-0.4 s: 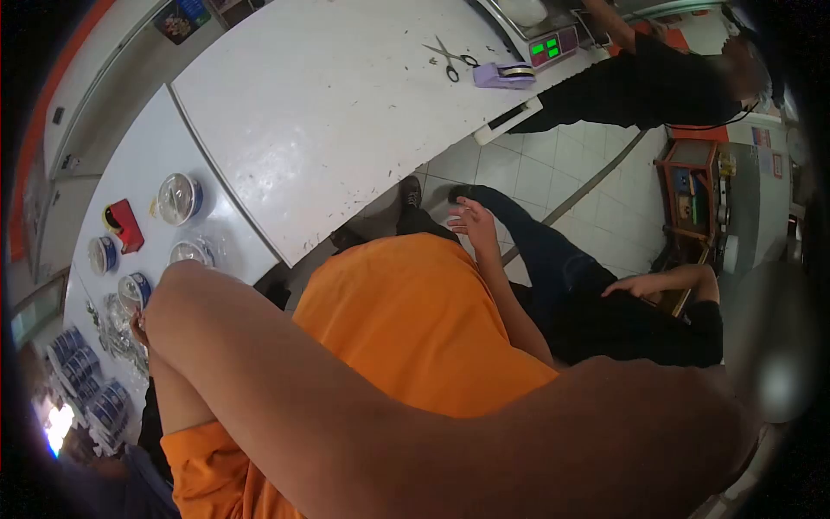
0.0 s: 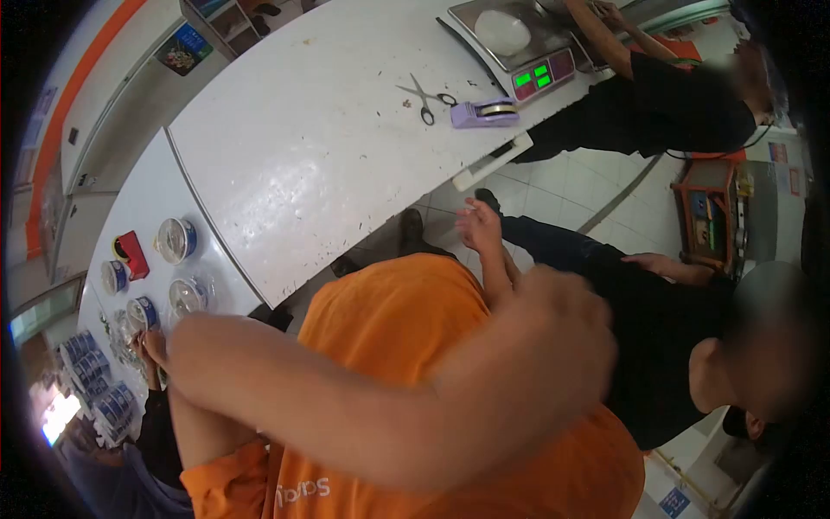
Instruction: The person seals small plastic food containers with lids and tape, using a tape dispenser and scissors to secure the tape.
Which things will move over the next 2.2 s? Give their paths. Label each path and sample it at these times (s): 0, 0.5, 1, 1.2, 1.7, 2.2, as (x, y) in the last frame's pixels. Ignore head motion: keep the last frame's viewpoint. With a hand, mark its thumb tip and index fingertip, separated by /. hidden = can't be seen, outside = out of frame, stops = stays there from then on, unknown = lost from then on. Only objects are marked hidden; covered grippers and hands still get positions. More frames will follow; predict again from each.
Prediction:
small round translucent white plastic container: (502, 31) (506, 23) (505, 19) (377, 62) (315, 158) (389, 10)
left hand: (557, 357)/(564, 331) (354, 259)/(348, 256) (330, 242)/(331, 240) (291, 192)/(310, 186) (298, 157)/(304, 161) (378, 5)/(369, 13)
right hand: (468, 211)/(465, 200) (483, 36)/(516, 21) (484, 28)/(512, 20) (364, 94)/(377, 55) (406, 180)/(402, 137) (490, 244)/(490, 223)

